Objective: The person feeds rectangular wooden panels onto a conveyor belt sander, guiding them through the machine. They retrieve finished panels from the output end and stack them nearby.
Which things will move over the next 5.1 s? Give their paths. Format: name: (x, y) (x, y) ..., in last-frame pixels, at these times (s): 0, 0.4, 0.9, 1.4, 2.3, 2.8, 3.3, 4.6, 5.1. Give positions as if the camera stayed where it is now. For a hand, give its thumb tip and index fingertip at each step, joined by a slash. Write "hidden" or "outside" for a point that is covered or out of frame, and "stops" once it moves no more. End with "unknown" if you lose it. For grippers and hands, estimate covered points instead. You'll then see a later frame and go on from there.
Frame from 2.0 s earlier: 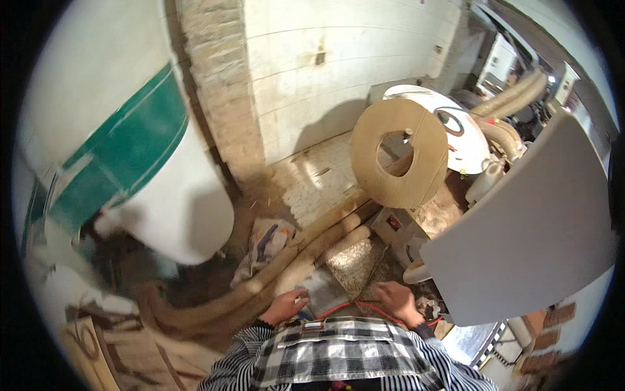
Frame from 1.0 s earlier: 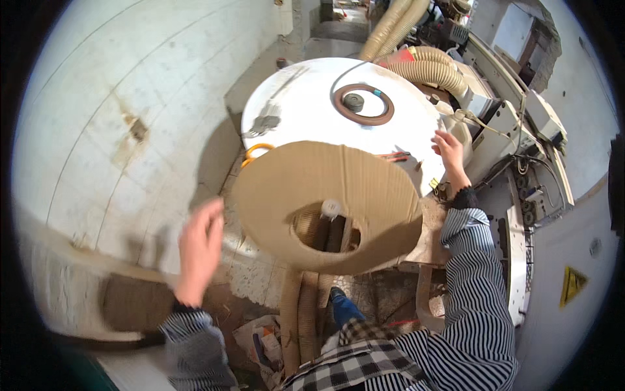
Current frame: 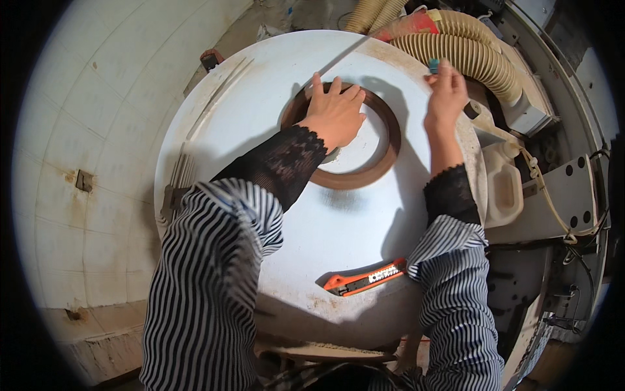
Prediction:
small piece of green tape: (434, 66) (301, 281) hidden hidden outside hidden hidden hidden hidden
brown wooden panel: hidden hidden hidden hidden (564, 253) (564, 253) (564, 253) (554, 245) (551, 252)
left hand: (354, 114)/(354, 93) (97, 169)/(126, 85) outside outside outside outside outside (545, 256)/(536, 254) (547, 272)/(534, 275)
right hand: (420, 64)/(413, 66) (313, 283)/(299, 264) (254, 337)/(239, 291) outside outside (507, 372)/(505, 367) (530, 330)/(531, 326) (565, 242)/(559, 239) (566, 236)/(558, 236)

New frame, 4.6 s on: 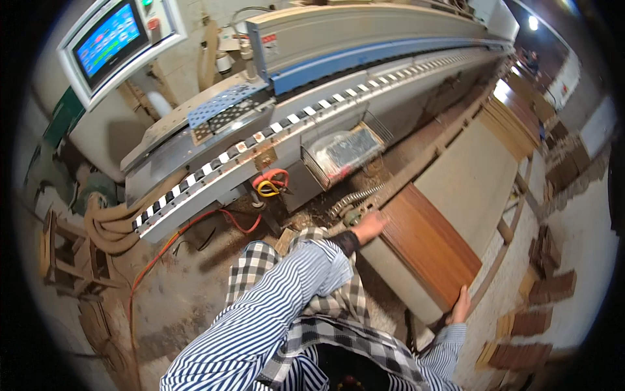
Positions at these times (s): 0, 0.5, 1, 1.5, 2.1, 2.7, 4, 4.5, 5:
brown wooden panel: (429, 244) (422, 263) (344, 256) (249, 283) (224, 268) (96, 194) (307, 18) stops
brown wooden panel: hidden hidden hidden hidden hidden (254, 275) (288, 263) (283, 226) (201, 169)
left hand: (389, 218)/(379, 210) (382, 252)/(366, 247) (287, 265)/(281, 255) (216, 297)/(209, 288) (203, 285)/(194, 271) (160, 214)/(151, 198) (195, 175)/(190, 162) (163, 221)/(161, 203) (161, 221)/(154, 206)
right hand: (465, 286)/(461, 285) (474, 286)/(464, 287) (432, 273)/(422, 269) (354, 258)/(350, 253) (346, 256)/(345, 235) (279, 159)/(277, 154) (369, 249)/(371, 261) (382, 236)/(373, 231) (288, 164)/(281, 160)

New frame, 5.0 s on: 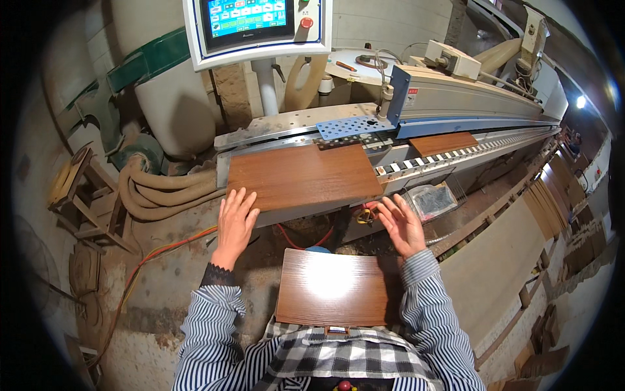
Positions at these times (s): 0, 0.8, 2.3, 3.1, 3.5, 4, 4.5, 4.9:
brown wooden panel: (303, 177) (307, 160) (314, 161) (330, 157) (360, 155) (507, 135) stops
brown wooden panel: (339, 288) (349, 287) (352, 284) (353, 284) (356, 282) (369, 226) (303, 179) (306, 162)
left hand: (257, 213)/(253, 195) (267, 194)/(247, 169) (252, 196)/(243, 176) (268, 191)/(260, 174) (316, 181)/(303, 161) (286, 229)/(281, 197) (252, 216)/(241, 193) (266, 195)/(252, 175)
right hand: (404, 201)/(393, 195) (418, 296)/(417, 301) (419, 295)/(414, 294) (418, 296)/(414, 295) (422, 299)/(417, 288) (441, 267)/(436, 254) (403, 210)/(390, 202) (422, 301)/(429, 293)

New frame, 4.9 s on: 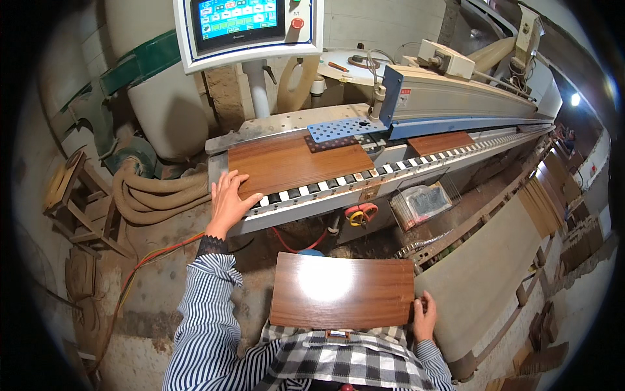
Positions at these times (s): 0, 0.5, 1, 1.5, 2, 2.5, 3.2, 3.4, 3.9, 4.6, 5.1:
brown wooden panel: (298, 164) (303, 165) (308, 166) (321, 169) (332, 167) (344, 165) (369, 159) (527, 140) stops
brown wooden panel: (342, 291) (343, 291) (346, 291) (349, 290) (349, 290) (351, 288) (355, 289) (356, 281) (305, 205) (297, 165) (298, 165)
brown wooden panel: hidden hidden hidden hidden hidden hidden hidden hidden (333, 291) (340, 291) (346, 288)
right hand: (417, 302)/(424, 294) (410, 300)/(413, 303) (414, 298)/(408, 296) (413, 298)/(407, 297) (413, 298)/(407, 296) (412, 299)/(405, 296) (417, 302)/(411, 291) (428, 297)/(420, 284) (388, 214)/(375, 210) (401, 308)/(410, 301) (412, 297)/(415, 297)

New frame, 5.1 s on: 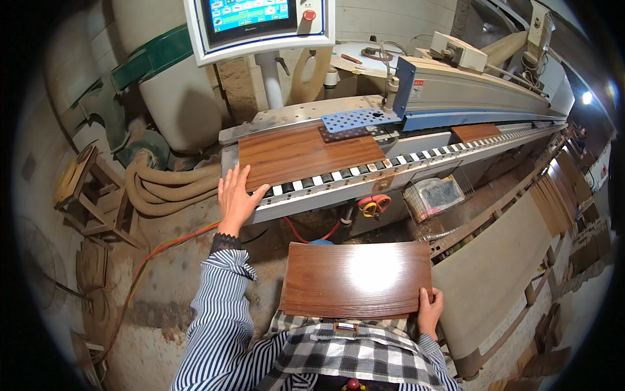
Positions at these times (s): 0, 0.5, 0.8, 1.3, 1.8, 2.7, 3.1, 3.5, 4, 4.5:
brown wooden panel: (311, 154) (317, 153) (316, 154) (319, 153) (323, 152) (378, 146) (425, 146) stops
brown wooden panel: (356, 280) (352, 279) (353, 279) (353, 279) (352, 279) (357, 277) (355, 214) (309, 174) (309, 155) (310, 154)
right hand: (422, 291)/(425, 291) (421, 290)/(416, 290) (421, 290)/(416, 289) (420, 291)/(416, 290) (420, 292)/(415, 290) (428, 295)/(422, 282) (433, 254)/(427, 239) (406, 209)/(399, 197) (420, 295)/(420, 298) (419, 285)/(414, 286)

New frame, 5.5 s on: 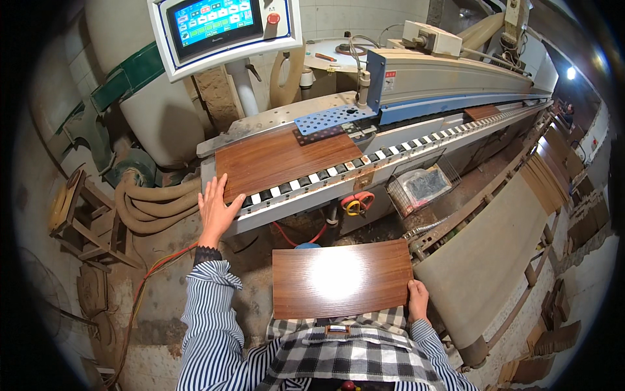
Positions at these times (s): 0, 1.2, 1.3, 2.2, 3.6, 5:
brown wooden panel: hidden (309, 155) (318, 151) (387, 137) stops
brown wooden panel: (342, 279) (342, 280) (342, 279) (322, 205) (295, 160) (283, 159)
right hand: (411, 282)/(406, 282) (409, 285)/(405, 283) (410, 286)/(407, 280) (406, 225)/(400, 209) (411, 256)/(410, 253) (383, 273)/(384, 275)

